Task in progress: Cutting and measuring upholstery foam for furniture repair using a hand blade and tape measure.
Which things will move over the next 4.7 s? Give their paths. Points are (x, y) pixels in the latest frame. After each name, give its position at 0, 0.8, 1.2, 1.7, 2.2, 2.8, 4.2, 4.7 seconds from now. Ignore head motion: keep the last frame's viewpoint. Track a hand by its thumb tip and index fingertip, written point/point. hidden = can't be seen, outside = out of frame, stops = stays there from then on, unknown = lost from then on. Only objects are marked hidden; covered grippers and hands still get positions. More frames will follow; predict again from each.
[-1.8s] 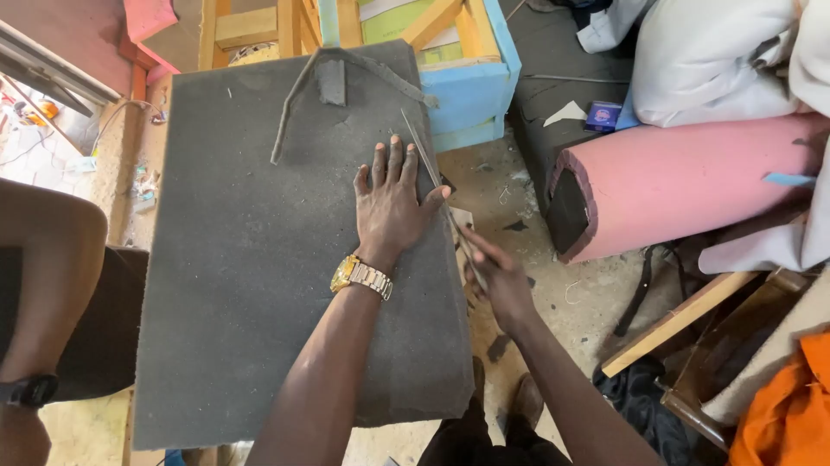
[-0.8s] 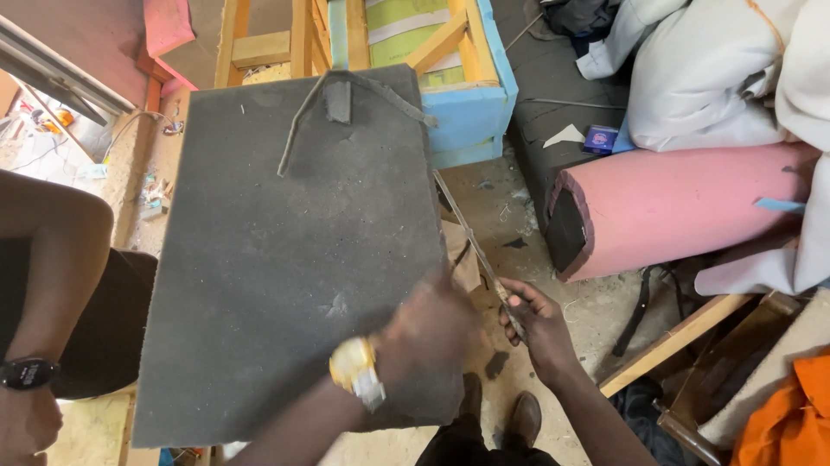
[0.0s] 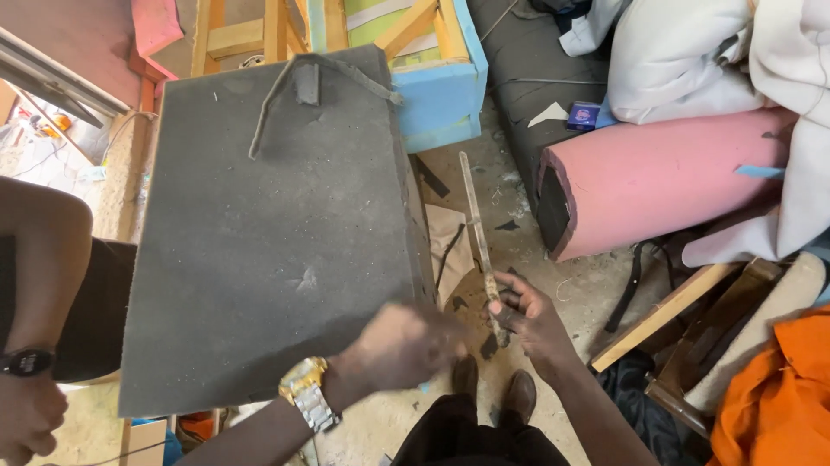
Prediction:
long hand blade: (482, 252) (419, 265) (420, 291) (404, 251) (410, 258) (417, 278) (414, 293) (418, 285)
left hand: (458, 345)/(473, 341) (405, 225)/(406, 195) (407, 221)/(411, 192) (407, 177)/(409, 181) (408, 200)/(417, 211) (417, 209)/(419, 216) (406, 208)/(425, 230) (416, 220)/(429, 236)
right hand: (487, 307)/(492, 278) (408, 344)/(420, 281) (426, 349)/(428, 299) (401, 305)/(409, 260) (406, 316)/(409, 265) (414, 350)/(424, 294) (408, 362)/(417, 305) (416, 345)/(421, 289)

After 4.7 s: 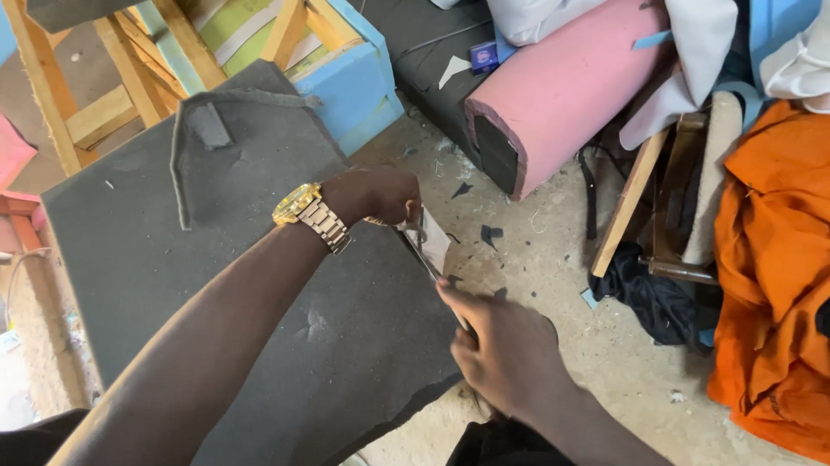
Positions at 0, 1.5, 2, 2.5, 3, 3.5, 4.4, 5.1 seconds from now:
long hand blade: (433, 274) (480, 352) (558, 259) (510, 230) (476, 212) (516, 236) (393, 190) (345, 150)
left hand: (394, 215)/(413, 225) (411, 216)/(433, 222) (513, 376)/(464, 371) (277, 164)/(239, 148) (413, 238)/(418, 190) (271, 99)/(282, 96) (361, 211)/(321, 189) (356, 195)/(317, 174)
right hand: (463, 334)/(439, 278) (512, 408)/(474, 344) (586, 321)/(565, 266) (543, 287)/(530, 251) (512, 248)/(501, 225) (559, 279)/(545, 254) (442, 228)/(426, 207) (383, 178)/(369, 161)

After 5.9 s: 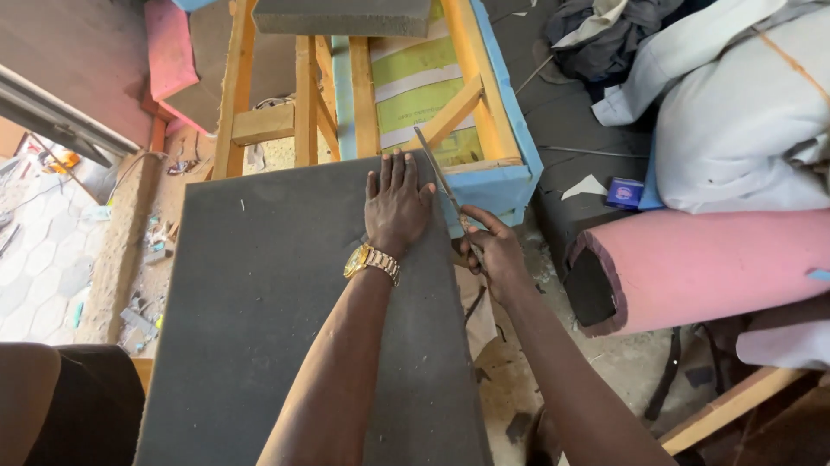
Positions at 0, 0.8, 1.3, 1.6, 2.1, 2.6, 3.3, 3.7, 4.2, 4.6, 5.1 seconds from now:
long hand blade: (449, 197) (446, 174) (446, 178) (461, 202) (458, 198) (459, 200) (447, 185) (441, 180) (443, 184) (445, 185) (434, 173)
left hand: (434, 183)/(409, 159) (433, 177)/(412, 154) (435, 174)/(412, 154) (435, 176)/(412, 155) (433, 176)/(416, 152) (434, 178)/(425, 154) (430, 186)/(414, 162) (433, 193)/(420, 166) stops
right hand: (473, 229)/(465, 208) (479, 203)/(467, 186) (481, 212)/(467, 192) (496, 234)/(482, 214) (492, 237)/(481, 217) (496, 239)/(485, 219) (483, 218)/(468, 198) (477, 216)/(462, 196) (477, 217)/(461, 196) (481, 223)/(467, 203) (466, 212)/(454, 193)

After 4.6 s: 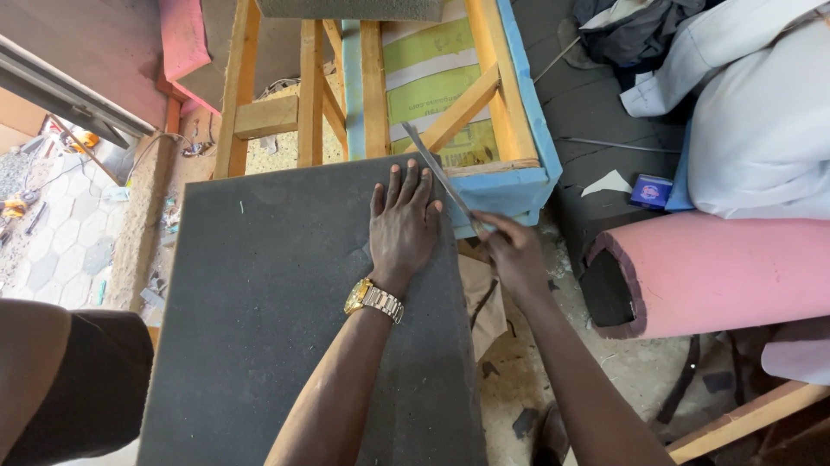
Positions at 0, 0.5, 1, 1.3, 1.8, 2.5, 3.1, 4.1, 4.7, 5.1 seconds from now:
long hand blade: (451, 192) (439, 179) (436, 182) (459, 226) (457, 221) (448, 219) (466, 255) (461, 248) (450, 237) (454, 244)
left hand: (439, 200)/(427, 170) (441, 200)/(430, 170) (440, 199)/(435, 171) (439, 199)/(435, 171) (441, 216)/(429, 184) (446, 228)/(429, 194) (449, 235)/(437, 202) (448, 251)/(438, 215) (449, 256)/(444, 222) (450, 264)/(445, 228)
right hand: (489, 235)/(474, 211) (473, 222)/(461, 200) (479, 227)/(462, 205) (502, 281)/(489, 258) (502, 272)/(489, 251) (495, 267)/(477, 248) (510, 309)/(501, 289) (508, 301)/(493, 281) (496, 282)/(480, 259) (500, 288)/(488, 268)

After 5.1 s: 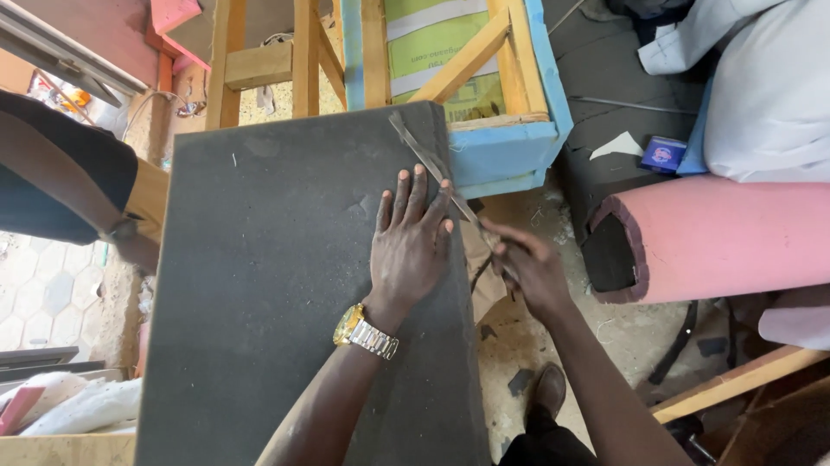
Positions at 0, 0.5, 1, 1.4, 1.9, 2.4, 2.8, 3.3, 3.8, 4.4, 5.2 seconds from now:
long hand blade: (456, 201) (454, 202) (453, 200) (454, 204) (450, 201) (456, 209) (602, 250) (588, 295) (453, 133) (437, 118) (476, 245)
left hand: (451, 220)/(447, 182) (454, 233)/(449, 196) (455, 243)/(443, 205) (453, 243)/(443, 206) (451, 240)/(448, 209) (450, 244)/(441, 206) (460, 259)/(436, 217) (520, 451)/(513, 417) (429, 177)/(400, 143) (417, 179)/(402, 144) (408, 179)/(403, 142)
right hand: (502, 246)/(491, 226) (497, 252)/(488, 229) (495, 249)/(485, 228) (497, 255)/(487, 237) (494, 254)/(482, 233) (492, 261)/(478, 235) (590, 336)/(585, 312) (585, 313)/(585, 309) (483, 181)/(469, 150) (467, 148)/(458, 152) (510, 269)/(516, 267)

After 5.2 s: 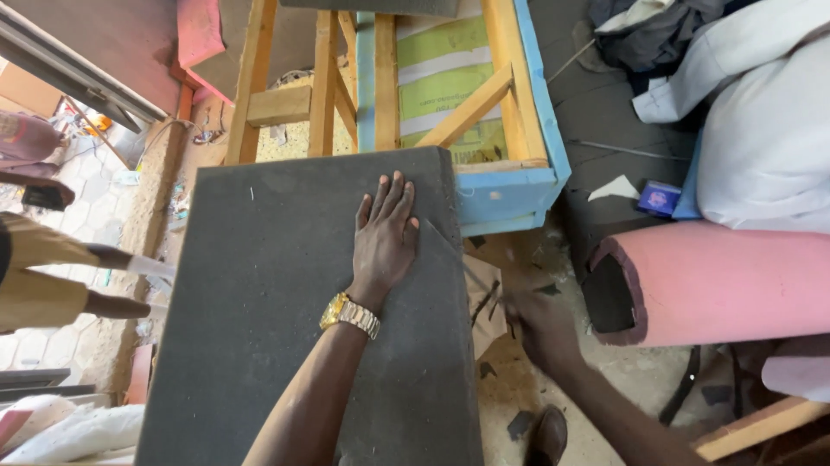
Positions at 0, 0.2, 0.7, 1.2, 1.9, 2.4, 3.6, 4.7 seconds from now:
long hand blade: (477, 281) (490, 227) (490, 250) (492, 286) (471, 234) (457, 217) (487, 308) (486, 340)
left hand: (414, 217)/(410, 182) (415, 218)/(410, 183) (413, 213)/(408, 185) (407, 210)/(396, 176) (378, 282)/(361, 245) (379, 281)/(362, 244) (380, 282)/(364, 243) (476, 324)/(450, 275)
right hand: (509, 306)/(515, 305) (508, 249)/(507, 258) (510, 264)/(516, 282) (521, 307)/(509, 299) (496, 261)/(486, 262) (483, 249)/(479, 241) (505, 339)/(501, 348) (504, 363)/(488, 373)

